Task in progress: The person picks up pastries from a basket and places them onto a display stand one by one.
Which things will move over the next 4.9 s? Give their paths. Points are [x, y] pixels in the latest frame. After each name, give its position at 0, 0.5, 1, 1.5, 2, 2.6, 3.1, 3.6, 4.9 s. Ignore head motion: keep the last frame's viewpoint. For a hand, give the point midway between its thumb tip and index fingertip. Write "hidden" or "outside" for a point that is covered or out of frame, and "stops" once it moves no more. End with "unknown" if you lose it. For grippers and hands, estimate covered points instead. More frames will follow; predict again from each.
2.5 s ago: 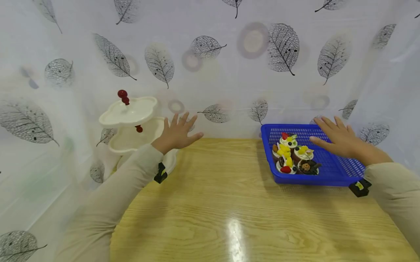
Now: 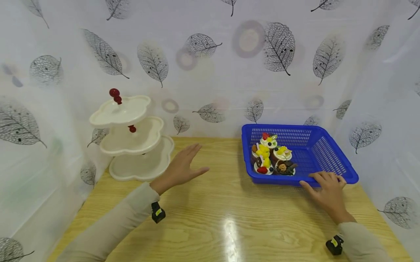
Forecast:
blue plastic basket: [297, 154] [263, 155] [233, 155] [221, 156] stops
pink cake with strawberry and kiwi: [268, 142] [268, 142] [268, 142] [268, 142] [268, 142] [268, 142] [268, 142] [268, 142] [205, 141]
left hand: [205, 156] [193, 157] [185, 156] [183, 157] [189, 156] [206, 143] [204, 133] [204, 132] [203, 145]
right hand: [304, 181] [269, 182] [239, 181] [226, 182] [237, 180] [244, 181] stops

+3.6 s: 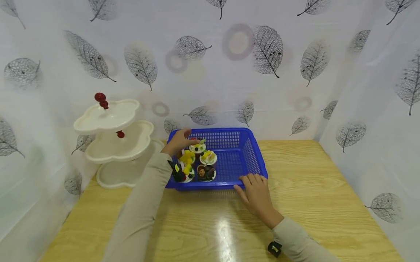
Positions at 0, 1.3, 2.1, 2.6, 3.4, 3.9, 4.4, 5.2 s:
pink cake with strawberry and kiwi: [198, 147] [197, 145] [197, 145] [198, 138] [188, 116] [150, 101] [118, 101] [107, 108]
left hand: [195, 135] [195, 148] [197, 149] [198, 139] [187, 114] [149, 100] [116, 98] [103, 105]

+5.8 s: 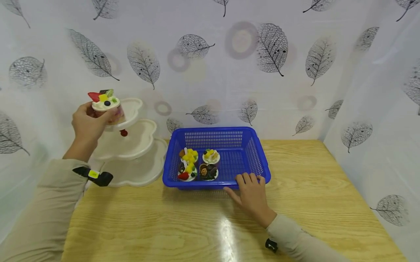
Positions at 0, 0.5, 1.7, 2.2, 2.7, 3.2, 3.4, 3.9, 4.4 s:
left hand: [103, 104] [110, 106] [102, 97] [176, 116] [211, 141] [213, 151] [212, 153] [217, 152] [217, 158]

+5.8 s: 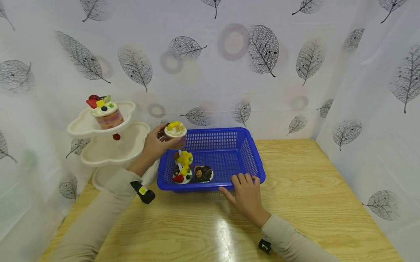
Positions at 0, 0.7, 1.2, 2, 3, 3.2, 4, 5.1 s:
pink cake with cream and yellow topping: [176, 135] [140, 139] [125, 143] [96, 147] stops
left hand: [174, 130] [137, 137] [121, 141] [96, 143] [90, 147] [90, 147] [132, 163] [184, 157]

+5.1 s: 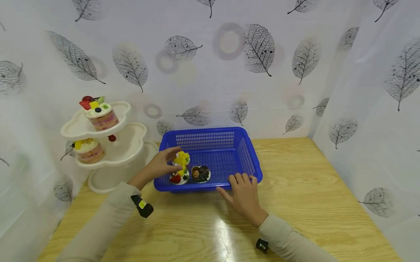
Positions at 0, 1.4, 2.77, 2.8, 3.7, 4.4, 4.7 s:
pink cake with mango cubes: [182, 159] [184, 158] [166, 138] [163, 138] [120, 144] stops
left hand: [181, 157] [183, 158] [163, 135] [161, 136] [118, 137] [119, 139] [119, 142]

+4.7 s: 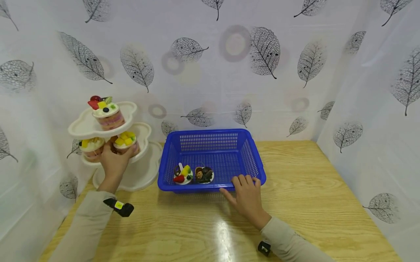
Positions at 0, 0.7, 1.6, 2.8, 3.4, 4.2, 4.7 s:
pink cake with strawberry, mango and white stick: [183, 175] [183, 175] [183, 175] [190, 171] [192, 168] [193, 159] [183, 151]
left hand: [124, 141] [125, 152] [175, 169] [186, 168] [190, 170] [191, 156] [180, 149]

